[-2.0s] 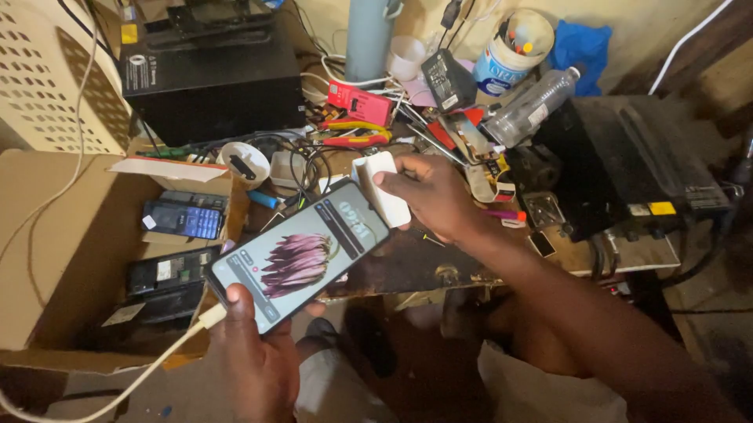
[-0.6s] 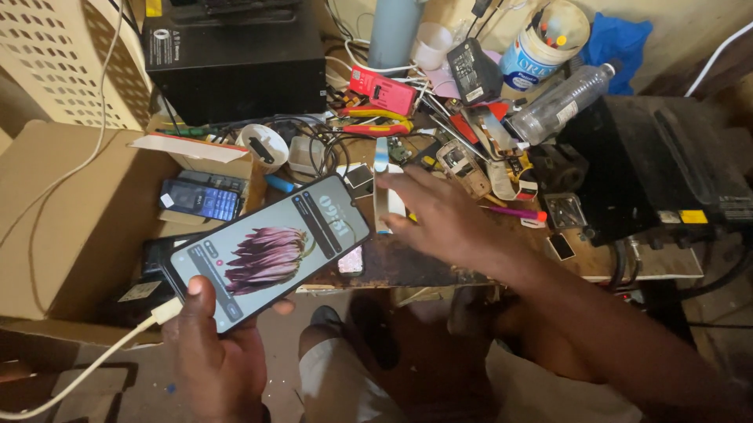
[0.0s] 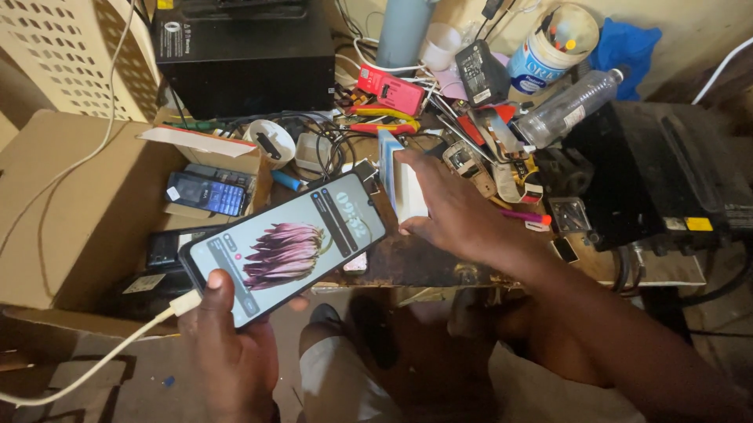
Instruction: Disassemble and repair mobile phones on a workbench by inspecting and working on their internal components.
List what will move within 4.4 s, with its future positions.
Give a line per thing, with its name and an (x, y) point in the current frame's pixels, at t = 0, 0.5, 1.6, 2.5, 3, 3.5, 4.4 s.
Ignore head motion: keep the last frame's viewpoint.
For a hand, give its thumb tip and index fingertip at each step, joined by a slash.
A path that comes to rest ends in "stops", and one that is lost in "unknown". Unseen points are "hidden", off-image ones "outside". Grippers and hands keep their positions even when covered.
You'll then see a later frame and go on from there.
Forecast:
smartphone with flower wallpaper: (284, 250) (316, 241) (316, 240) (296, 251) (303, 253) (313, 246) (321, 247)
white charging cable: (82, 376) (110, 384) (116, 375) (111, 358) (120, 366) (114, 377) (131, 375)
blue LCD screen box with white insert: (402, 188) (395, 195) (386, 195) (393, 199) (399, 196) (402, 185) (382, 199)
left hand: (214, 276)/(250, 252) (287, 284)/(277, 264) (284, 269)/(274, 246) (234, 273)/(251, 252) (254, 281)/(257, 267) (271, 292)/(265, 280) (303, 266)/(321, 274)
right hand: (402, 227)/(398, 156) (401, 236)/(379, 168) (391, 244)/(367, 182) (402, 256)/(381, 181) (400, 256)/(380, 186) (390, 243)/(376, 191) (362, 272)/(338, 226)

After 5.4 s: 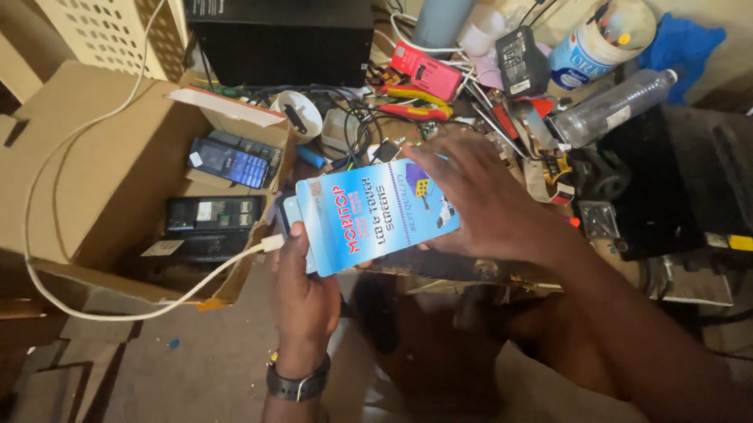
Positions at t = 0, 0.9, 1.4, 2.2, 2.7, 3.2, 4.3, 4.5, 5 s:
white charging cable: (112, 317) (108, 294) (58, 231) (91, 104) stops
blue LCD screen box with white insert: (376, 214) (363, 215) (329, 135) (230, 2) (233, 7) (266, 32) stops
left hand: (318, 242)/(309, 221) (305, 238)/(333, 225) (333, 235)/(366, 213) (387, 249)/(403, 236) (393, 254)/(406, 238) (390, 247)/(402, 234) (350, 231)/(363, 228) (319, 221)/(337, 226) (344, 224)/(345, 218)
right hand: (419, 252)/(408, 152) (402, 259)/(391, 163) (380, 195)/(374, 90) (303, 58)/outside (308, 57)/outside (360, 36)/(371, 6) (448, 152)/(459, 162) (498, 231)/(500, 230) (427, 255)/(425, 241)

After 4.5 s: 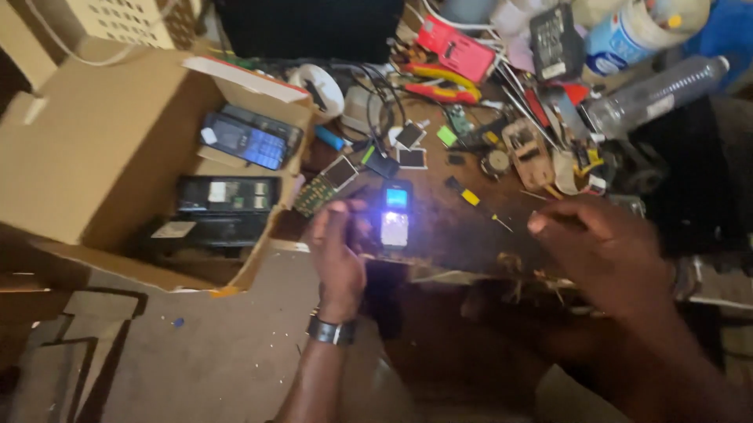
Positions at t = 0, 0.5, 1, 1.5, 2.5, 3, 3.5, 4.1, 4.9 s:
small keypad phone with glowing screen: (395, 214) (395, 214) (394, 212) (399, 214) (393, 210) (388, 212) (388, 211) (371, 210) (356, 208)
left hand: (342, 203)/(360, 209) (367, 207)/(369, 201) (376, 211)/(371, 200) (383, 212)/(382, 209) (374, 208)/(378, 225) (370, 202)/(365, 232) (370, 201)/(363, 235) (362, 200)/(358, 226) (345, 195)/(338, 227)
right hand: (539, 222)/(539, 221) (454, 244)/(452, 229) (424, 240)/(417, 211) (421, 240)/(411, 215) (450, 206)/(446, 193) (420, 241)/(410, 227) (414, 239)/(404, 225) (431, 228)/(425, 215) (401, 241)/(393, 231)

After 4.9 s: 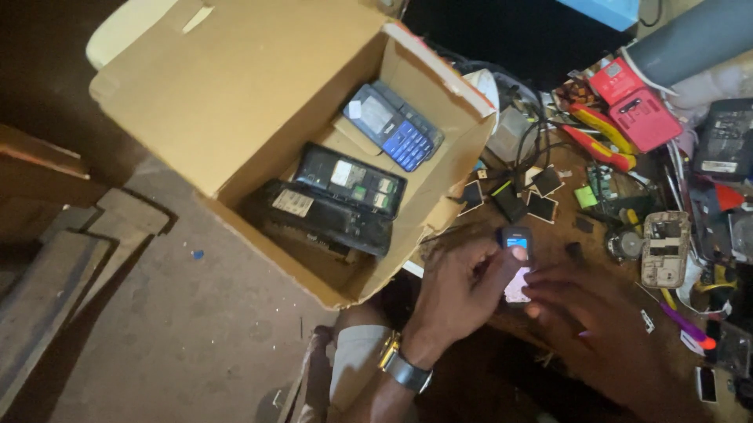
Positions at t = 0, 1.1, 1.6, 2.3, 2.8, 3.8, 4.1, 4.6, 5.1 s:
open cardboard box: (300, 147) (300, 147) (302, 145) (311, 133) stops
black keypad phone with gold back: (318, 243) (318, 243) (318, 243) (318, 243) (310, 212) (528, 262) (638, 309) (591, 295) (603, 279)
dark backless smartphone with white label: (326, 217) (326, 217) (326, 217) (330, 204) (354, 174) (352, 186) stops
left hand: (520, 249)/(489, 278) (433, 263)/(480, 244) (423, 222)/(486, 238) (464, 213)/(500, 225) (478, 215)/(502, 224) (517, 269)/(516, 254) (532, 293)/(552, 279) (553, 324)/(547, 298) (559, 309)/(553, 291)
right hand: (532, 308)/(523, 292) (342, 377)/(346, 303) (343, 353)/(327, 325) (371, 257)/(355, 253) (358, 234)/(359, 239) (553, 307)/(501, 262) (631, 351)/(589, 293) (598, 329)/(561, 289) (605, 308)/(589, 280)

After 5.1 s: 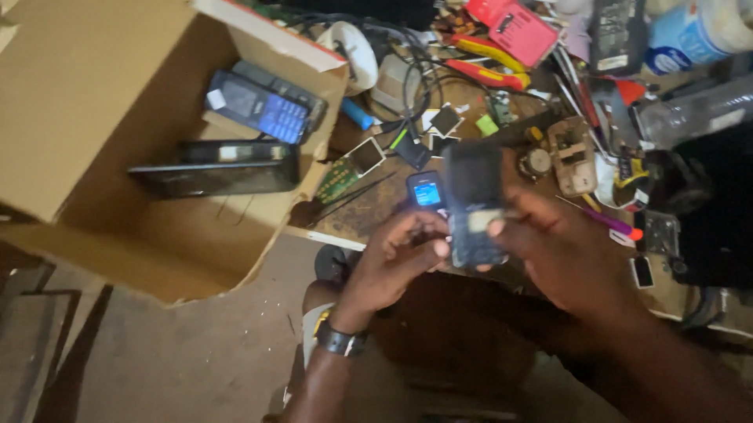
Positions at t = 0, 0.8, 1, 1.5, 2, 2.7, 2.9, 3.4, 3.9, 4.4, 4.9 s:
black keypad phone with gold back: (475, 204) (163, 178) (185, 208) (200, 236) stops
dark backless smartphone with white label: (214, 177) (214, 177) (214, 177) (202, 172) (411, 266) (404, 213) (381, 212) (382, 217) (455, 273) (395, 234) (373, 221)
black battery with green stripe: (409, 149) (409, 149) (409, 149) (409, 149) (409, 149) (409, 149) (409, 149) (409, 149) (409, 149) (409, 145) (415, 133)
left hand: (448, 244)/(445, 228) (426, 215)/(432, 211) (411, 212)/(416, 212) (423, 211)/(429, 220) (401, 237)/(451, 239) (409, 239)/(395, 211) (383, 249)/(376, 197) (357, 227)/(398, 190) (442, 278)/(478, 278) (359, 226)/(432, 216) (338, 219)/(399, 197)
right hand: (486, 231)/(474, 209) (245, 209)/(203, 178) (247, 216)/(225, 199) (251, 175)/(241, 151) (474, 219)/(446, 217) (607, 185)/(598, 172) (597, 197)/(587, 189) (557, 184)/(548, 183) (504, 181)/(496, 178) (403, 162)/(412, 131) (412, 155)/(418, 116)

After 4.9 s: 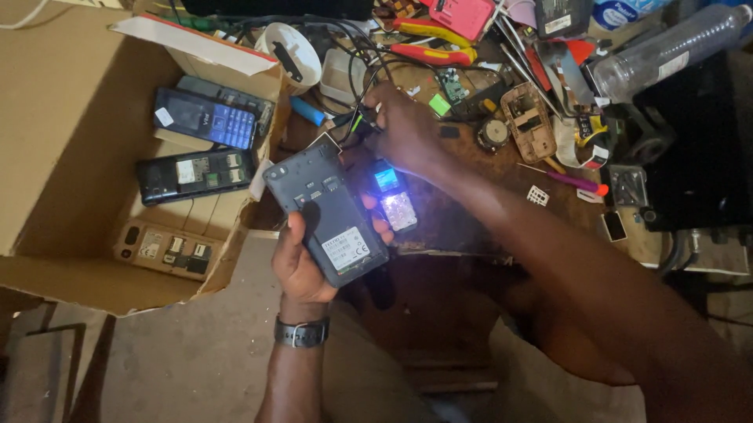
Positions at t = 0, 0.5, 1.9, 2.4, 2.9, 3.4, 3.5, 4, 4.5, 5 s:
dark backless smartphone with white label: (327, 211) (334, 215) (394, 233) (384, 227) (384, 236) (389, 241) stops
black battery with green stripe: (367, 122) (414, 124) (456, 229) (418, 244) (403, 236) (404, 246) stops
left hand: (292, 214)/(350, 185) (298, 209)/(355, 179) (342, 228)/(416, 210) (345, 233)/(411, 210) (362, 255)/(416, 215) (371, 271)/(416, 219) (368, 273)/(412, 219) (376, 261)/(404, 221) (387, 261)/(415, 217) (385, 252)/(412, 213)
right hand: (369, 144)/(368, 104) (419, 143)/(412, 123) (469, 228)/(464, 214) (415, 275)/(410, 260) (415, 278)/(406, 255) (413, 273)/(408, 257) (416, 276)/(407, 257) (421, 274)/(411, 259) (421, 269)/(411, 254) (422, 275)/(412, 259)

